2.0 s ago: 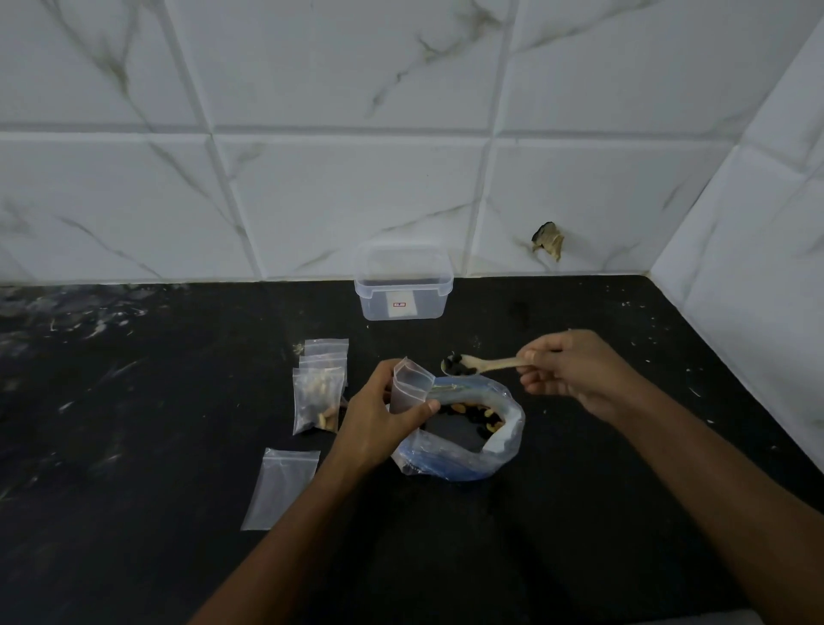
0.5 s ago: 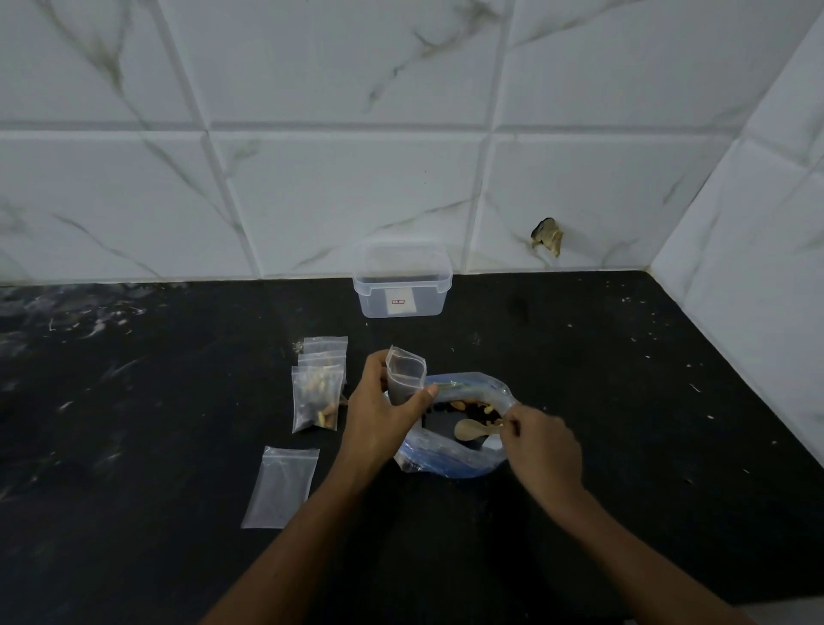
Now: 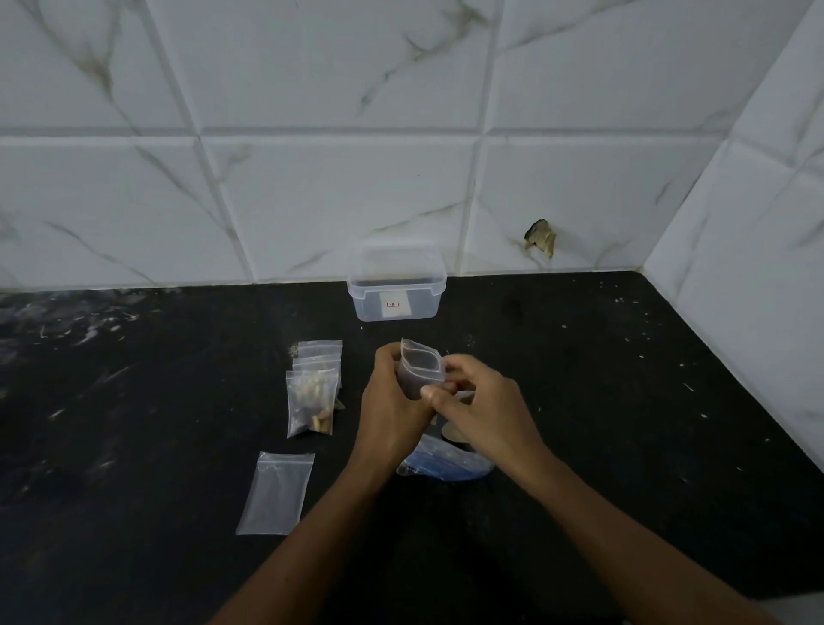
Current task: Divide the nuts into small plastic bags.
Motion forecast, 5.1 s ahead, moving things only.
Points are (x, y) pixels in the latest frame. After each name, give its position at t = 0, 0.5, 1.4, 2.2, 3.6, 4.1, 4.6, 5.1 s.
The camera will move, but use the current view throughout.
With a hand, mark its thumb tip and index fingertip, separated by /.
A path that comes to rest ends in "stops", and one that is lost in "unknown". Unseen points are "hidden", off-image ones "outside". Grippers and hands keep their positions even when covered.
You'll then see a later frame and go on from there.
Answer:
small clear zip bag: (420, 370) (429, 379) (439, 381) (437, 374) (435, 373) (412, 382) (391, 383) (336, 368)
left hand: (453, 386)/(421, 349) (414, 358)/(419, 357) (429, 360)/(435, 360) (418, 356)/(422, 353) (419, 351)/(424, 354) (393, 363)/(399, 364) (371, 362)/(379, 365) (311, 375)/(313, 352)
right hand: (428, 386)/(430, 364) (451, 361)/(445, 365) (447, 361)/(439, 364) (461, 356)/(458, 357) (442, 357)/(438, 358) (426, 369)/(422, 373) (419, 368)/(411, 366) (357, 390)/(350, 383)

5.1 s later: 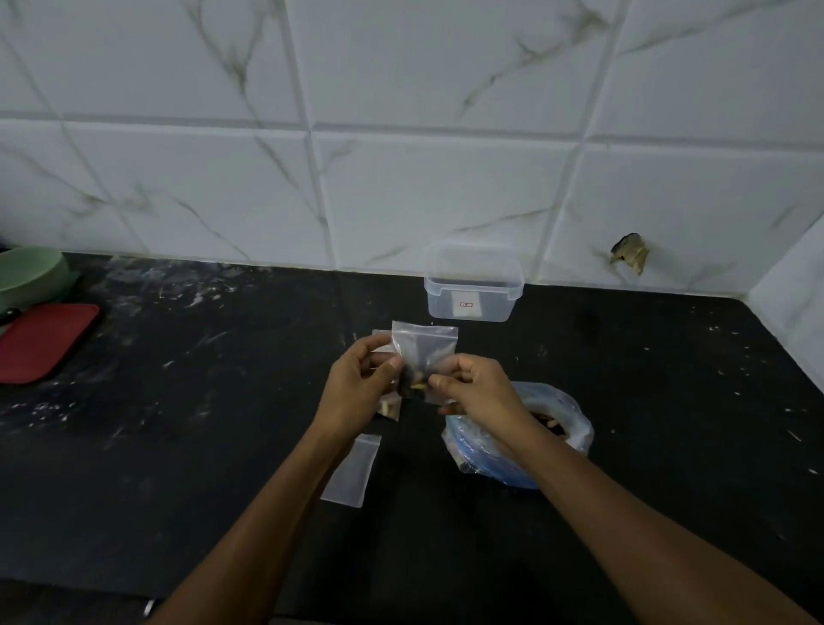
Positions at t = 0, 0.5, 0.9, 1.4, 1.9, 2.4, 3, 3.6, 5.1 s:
small clear zip bag: (422, 357) (373, 386) (373, 395) stops
small clear zip bag: (353, 470) (353, 470) (353, 470) (353, 470) (334, 473) (393, 438) (506, 423) (535, 435) (504, 424)
left hand: (394, 361)/(396, 340) (349, 403)/(372, 387) (347, 412)/(367, 409) (311, 430)/(319, 415) (317, 457)/(331, 460) (384, 399)/(390, 406) (499, 384)/(495, 403) (505, 402)/(499, 406) (504, 441)/(498, 387)
right hand: (434, 381)/(427, 374) (386, 399)/(387, 394) (384, 408)/(392, 407) (390, 417)/(399, 428) (366, 472)/(362, 468) (416, 408)/(414, 407) (511, 407)/(511, 413) (542, 403)/(546, 411) (566, 442)/(563, 437)

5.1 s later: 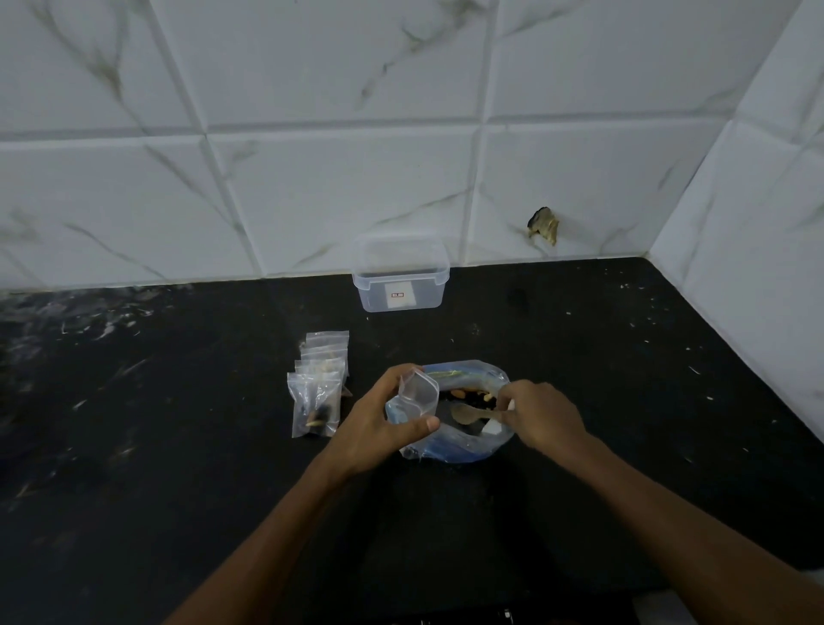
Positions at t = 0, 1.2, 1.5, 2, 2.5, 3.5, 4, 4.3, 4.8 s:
wooden spoon: (485, 414) (460, 416) (473, 392) (471, 334) (436, 345) (437, 404) (472, 382) (471, 333) (437, 349)
small clear zip bag: (415, 403) (421, 412) (411, 392) (424, 374) (420, 364) (396, 378) (397, 378) (417, 374) (420, 367)
left hand: (435, 421)/(425, 370) (444, 423)/(431, 373) (432, 402)/(420, 364) (449, 384)/(426, 342) (445, 372)/(421, 336) (418, 389)/(402, 359) (422, 387)/(400, 353) (440, 387)/(419, 348) (445, 377)/(424, 345)
right hand: (498, 411)/(496, 407) (475, 408)/(464, 412) (498, 384)/(487, 386) (508, 319)/(496, 324) (457, 368)/(459, 362) (460, 397)/(448, 403) (504, 379)/(493, 380) (510, 322)/(498, 324) (465, 374)/(462, 371)

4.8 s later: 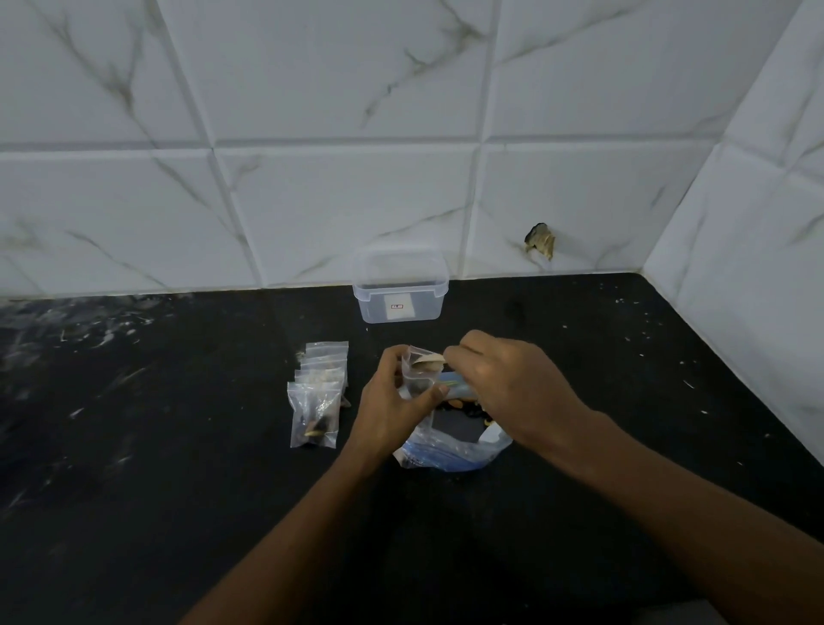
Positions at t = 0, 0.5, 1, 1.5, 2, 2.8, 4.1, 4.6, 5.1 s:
wooden spoon: (438, 360) (481, 392) (484, 395) (449, 425) (465, 411) (453, 355) (443, 416) (476, 364) (457, 349)
small clear zip bag: (420, 378) (398, 393) (403, 397) (405, 397) (398, 396) (427, 371) (399, 388) (402, 370) (424, 367)
left hand: (445, 387)/(424, 356) (420, 401)/(403, 371) (424, 404)/(406, 371) (425, 406)/(409, 374) (419, 404)/(402, 373) (449, 380)/(429, 350) (420, 392)/(404, 366) (423, 380)/(404, 349) (445, 378)/(427, 350)
right hand: (465, 385)/(462, 381) (499, 413)/(487, 396) (497, 414)/(493, 411) (464, 418)/(457, 428) (488, 410)/(480, 408) (467, 360)/(469, 367) (463, 410)/(454, 416) (513, 365)/(498, 367) (476, 341)/(470, 352)

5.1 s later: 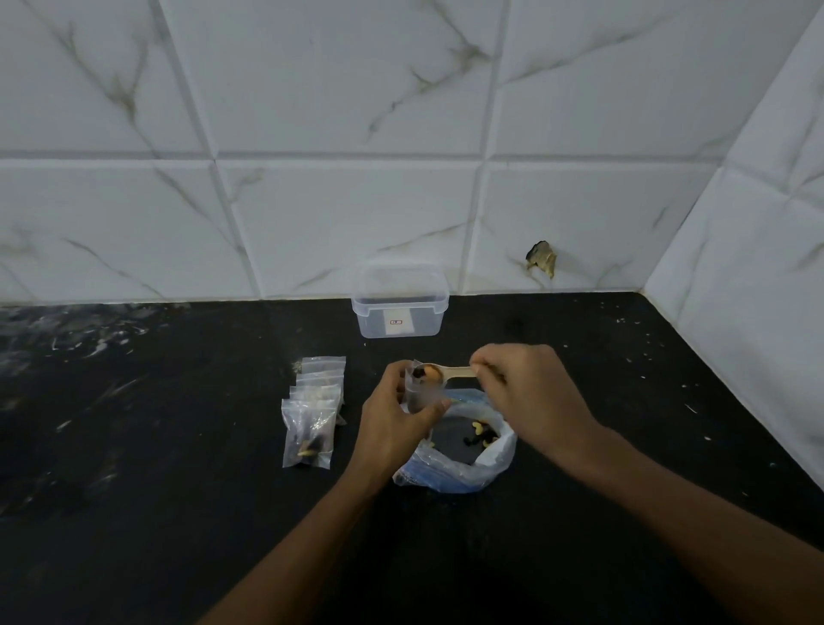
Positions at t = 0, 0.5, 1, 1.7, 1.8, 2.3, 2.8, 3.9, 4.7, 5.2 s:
wooden spoon: (457, 372) (481, 348) (456, 443) (472, 375) (465, 366) (450, 372) (459, 436) (454, 377) (482, 434) (468, 455)
small clear zip bag: (422, 389) (407, 388) (402, 402) (409, 397) (414, 396) (417, 391) (404, 408) (416, 399) (397, 392) (419, 390)
left hand: (444, 401)/(426, 372) (431, 397)/(411, 371) (426, 407)/(407, 383) (431, 408)/(409, 375) (436, 407)/(415, 372) (441, 401)/(417, 368) (426, 416)/(407, 387) (441, 407)/(417, 375) (421, 398)/(399, 370) (446, 402)/(419, 368)
right hand: (477, 365)/(471, 376) (507, 348)/(495, 345) (474, 433)/(466, 445) (513, 372)/(500, 376) (506, 360)/(495, 363) (475, 392)/(470, 389) (477, 424)/(472, 434) (486, 367)/(476, 371) (498, 431)/(492, 439) (439, 406)/(438, 395)

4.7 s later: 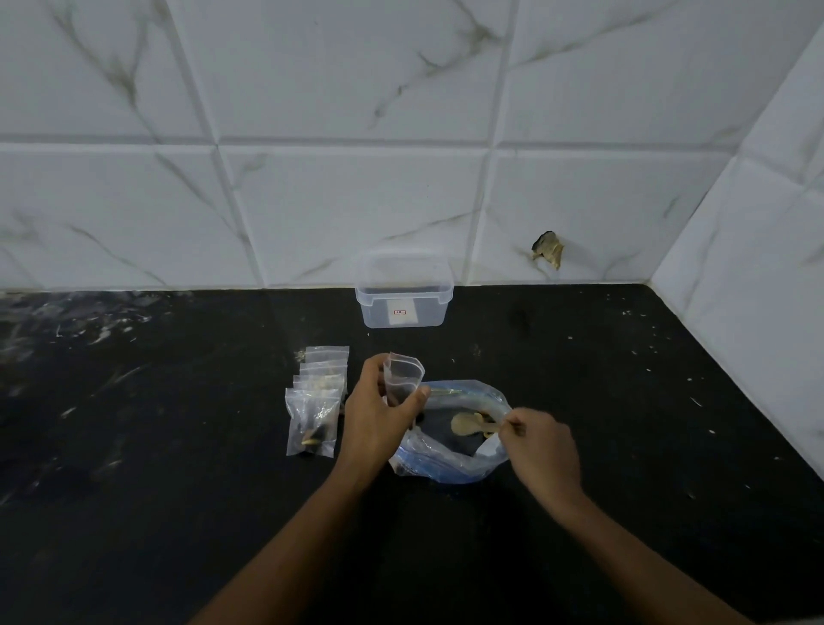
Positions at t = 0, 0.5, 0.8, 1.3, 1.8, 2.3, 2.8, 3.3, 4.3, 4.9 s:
wooden spoon: (487, 425) (473, 446) (473, 446) (473, 446) (473, 446) (473, 446) (473, 446) (473, 446) (472, 446) (476, 453)
small clear zip bag: (402, 383) (424, 381) (434, 381) (432, 394) (433, 395) (421, 394) (343, 428) (307, 446) stops
left hand: (426, 389)/(403, 361) (451, 393)/(424, 359) (448, 395)/(430, 352) (423, 371)/(428, 372) (425, 367)/(431, 368) (398, 367)/(404, 371) (318, 407)/(327, 397) (291, 453)/(292, 446) (398, 414)/(401, 413) (396, 421)/(402, 418)
right hand: (502, 422)/(496, 430) (443, 397)/(443, 386) (452, 369)/(440, 367) (448, 372)/(443, 377) (442, 372)/(437, 372) (446, 375)/(443, 377) (359, 422)/(354, 416) (323, 445)/(320, 435) (487, 438)/(485, 429) (502, 437)/(498, 449)

